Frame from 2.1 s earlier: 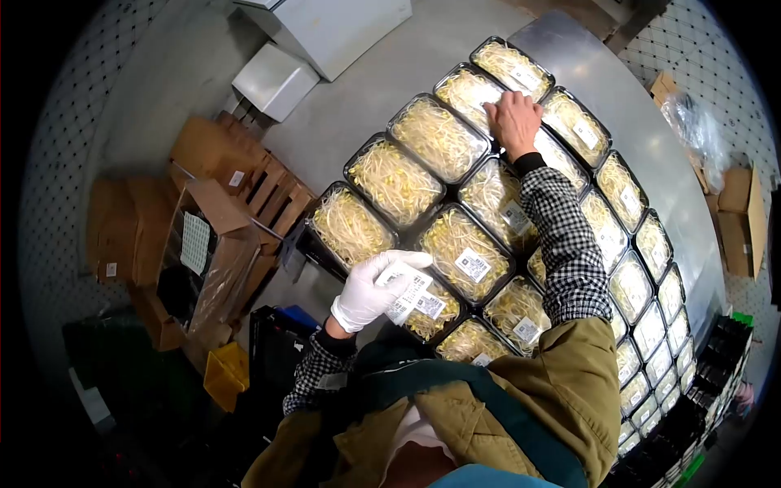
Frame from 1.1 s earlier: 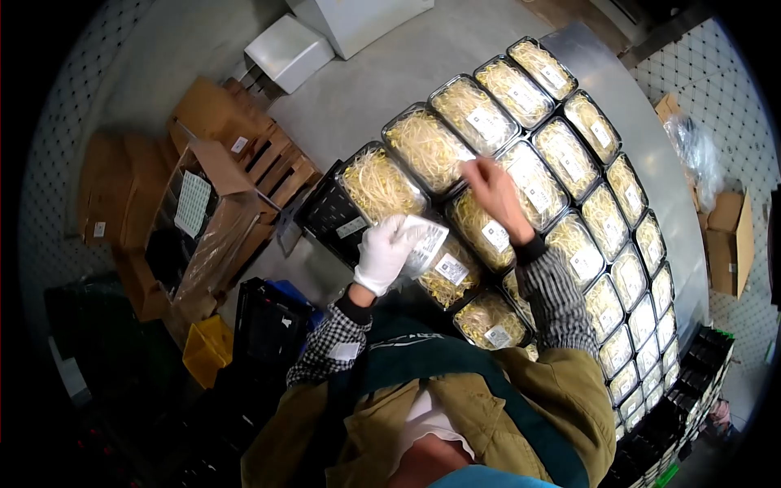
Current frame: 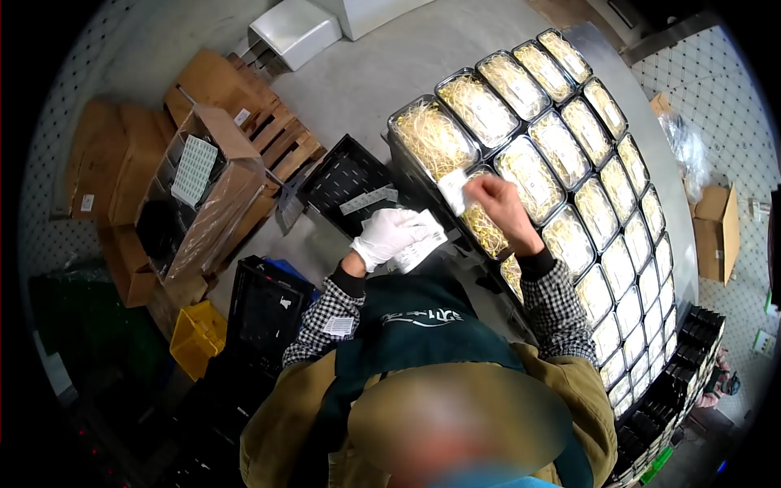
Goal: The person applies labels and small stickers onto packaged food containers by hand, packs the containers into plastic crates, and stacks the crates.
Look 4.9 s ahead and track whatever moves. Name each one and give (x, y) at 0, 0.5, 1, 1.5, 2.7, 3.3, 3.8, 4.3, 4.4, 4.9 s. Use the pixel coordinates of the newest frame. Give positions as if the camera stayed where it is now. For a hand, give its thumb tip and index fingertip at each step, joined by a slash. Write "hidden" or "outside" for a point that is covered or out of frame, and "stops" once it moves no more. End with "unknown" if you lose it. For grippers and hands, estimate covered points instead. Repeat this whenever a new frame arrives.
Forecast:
strip of white QR-code labels: (419, 243) (389, 233) (417, 213) hidden hidden hidden hidden hidden hidden hidden
long strip of small stickers: hidden hidden hidden hidden hidden hidden hidden (455, 269) (452, 261) (516, 367)
white QR-code label: (454, 190) (445, 147) stops
left hand: (426, 231)/(425, 228) (392, 220)/(399, 212) (421, 197)/(425, 193) (417, 188)/(400, 179) (519, 303)/(539, 279) (528, 300)/(540, 274) (535, 319)/(547, 299) (456, 249)/(457, 242) (446, 245)/(448, 242) (529, 398)/(531, 395)
right hand: (468, 189)/(464, 193) (471, 155)/(481, 148) (569, 329)/(568, 327) (558, 299)/(568, 297) (537, 349)/(540, 346) (553, 359)/(555, 356) (525, 375)/(525, 373) (499, 390)/(499, 388) (502, 393)/(502, 391) (538, 411)/(546, 402)

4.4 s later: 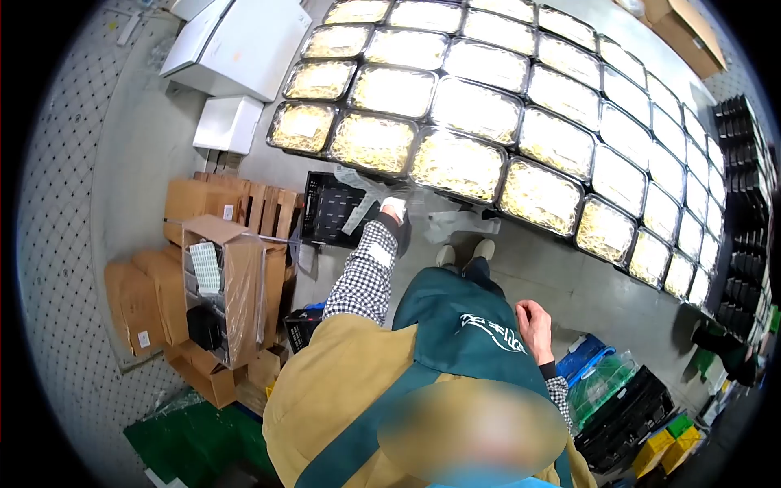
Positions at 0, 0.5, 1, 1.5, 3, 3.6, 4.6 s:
long strip of small stickers: (425, 210) (497, 266) (691, 385) (705, 334) (714, 279) (722, 278) (719, 251)
left hand: (408, 200)/(410, 196) (548, 298)/(550, 293) (700, 438)/(704, 434) (709, 337)/(709, 333) (718, 269)/(715, 272) (725, 263)/(723, 264) (720, 244)/(718, 250)
right hand: (521, 307)/(522, 306) (575, 308)/(582, 293) (680, 434)/(688, 432) (710, 334)/(710, 331) (721, 270)/(717, 268) (718, 215)/(720, 212) (725, 242)/(719, 242)

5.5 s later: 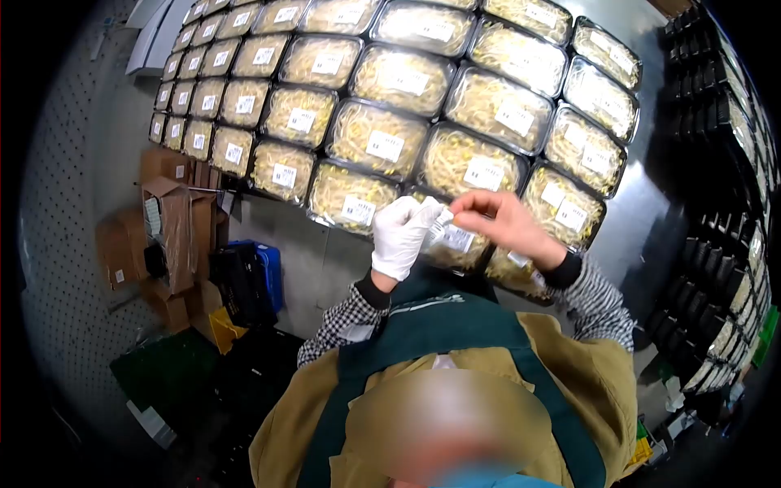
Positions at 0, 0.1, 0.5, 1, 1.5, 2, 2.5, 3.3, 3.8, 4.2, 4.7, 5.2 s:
long strip of small stickers: (434, 223) (429, 253) (356, 284) (352, 279) (355, 277) (385, 244) (368, 220) (371, 182) (362, 206) (342, 191) (250, 242) (278, 232)
small white sticker: hidden hidden (420, 235) (437, 223) (437, 223) (437, 223) (437, 223) (437, 223) (437, 223) (437, 223) (437, 223) hidden
small white sticker: hidden hidden hidden hidden hidden hidden hidden hidden hidden hidden (329, 189) (310, 191)
left hand: (437, 211)/(420, 226) (429, 237)/(414, 246) (367, 273)/(363, 275) (353, 265)/(352, 269) (363, 266)/(376, 259) (392, 228)/(394, 232) (374, 207)/(374, 208) (372, 166)/(370, 169) (373, 183)/(377, 173) (348, 172)/(342, 178) (253, 226)/(260, 215) (279, 220)/(280, 222)
right hand: (471, 205)/(464, 198) (472, 218)/(467, 216) (413, 244)/(416, 246) (404, 249)/(414, 242) (452, 158)/(469, 159) (433, 187)/(435, 186) (462, 111)/(472, 105) (470, 67)/(482, 60) outside/(526, 3) (465, 28)/(469, 31) (333, 185)/(344, 185) (284, 224)/(290, 221)

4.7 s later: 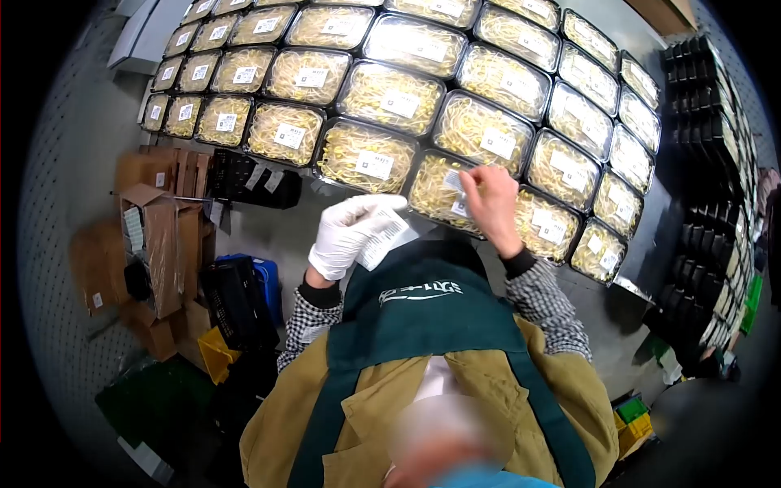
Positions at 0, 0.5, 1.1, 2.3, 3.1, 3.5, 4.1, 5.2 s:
long strip of small stickers: (386, 239) (405, 227) (404, 203) (380, 221) (418, 261) (423, 273) (424, 250) (392, 176)
left hand: (395, 217)/(401, 204) (406, 212)/(404, 216) (403, 190)/(408, 190) (382, 208)/(384, 208) (421, 241)/(421, 251) (427, 250)/(426, 261) (424, 237)/(434, 235) (388, 169)/(401, 163)
right hand: (466, 177)/(476, 178) (425, 217)/(424, 214) (463, 125)/(473, 124) (456, 178)/(462, 177) (553, 220)/(555, 224) (554, 218)/(556, 222) (540, 222)/(548, 221) (509, 25)/(516, 26)

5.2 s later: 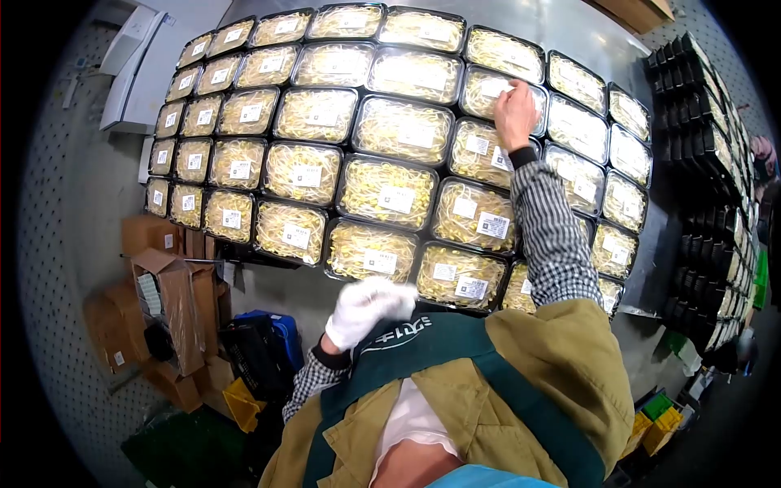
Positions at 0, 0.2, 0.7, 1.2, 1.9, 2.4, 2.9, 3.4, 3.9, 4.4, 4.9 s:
long strip of small stickers: (398, 301) (379, 237) (364, 263) (333, 262) (285, 311) (272, 303) (295, 250) (278, 234) (272, 237) (284, 198) (262, 225)
small white sticker: hidden hidden hidden hidden hidden hidden (302, 226) (380, 120) stops
left hand: (394, 296)/(405, 287) (373, 216)/(375, 214) (369, 245)/(373, 239) (332, 252)/(332, 254) (283, 301)/(288, 301) (277, 291)/(288, 285) (294, 240)/(300, 243) (278, 212)/(283, 210) (276, 214)/(285, 202) (285, 166)/(291, 170) (264, 208)/(271, 198)
right hand: (494, 93)/(501, 91) (400, 208)/(401, 203) (500, 38)/(509, 46) (406, 134)/(403, 135) (337, 256)/(348, 254) (360, 183)/(375, 182) (307, 227)/(312, 225) (381, 121)/(392, 114) (396, 64)/(411, 64) (301, 159)/(303, 161) (406, 19)/(421, 14)

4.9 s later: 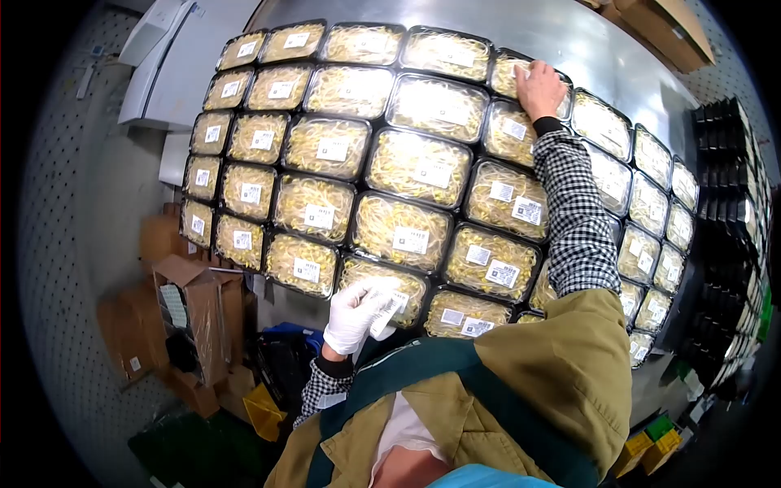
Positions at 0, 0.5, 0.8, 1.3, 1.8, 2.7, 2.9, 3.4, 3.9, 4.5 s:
long strip of small stickers: (386, 312) (364, 314) (278, 353) (309, 329) (293, 311) (321, 267) (320, 275) (307, 260) (313, 274) (298, 287)
small white sticker: hidden (374, 289) (357, 287) stops
small white sticker: hidden hidden hidden (325, 309) (388, 223) (377, 221) stops
small white sticker: hidden hidden hidden hidden hidden hidden (388, 171) (425, 97) stops
left hand: (387, 293)/(392, 280) (359, 305)/(359, 311) (276, 345)/(283, 334) (306, 328)/(308, 332) (292, 298)/(298, 296) (318, 237)/(320, 247) (325, 250)/(332, 251) (305, 229)/(309, 228) (319, 252)/(328, 243) (296, 277)/(303, 272)
right hand: (519, 69)/(533, 66) (378, 297)/(379, 294) (355, 287)/(366, 289) (325, 316)/(330, 315) (370, 224)/(385, 217) (347, 222)/(352, 218) (382, 168)/(385, 171) (406, 118)/(411, 114) (426, 42)/(440, 45) (438, 34)/(450, 30)

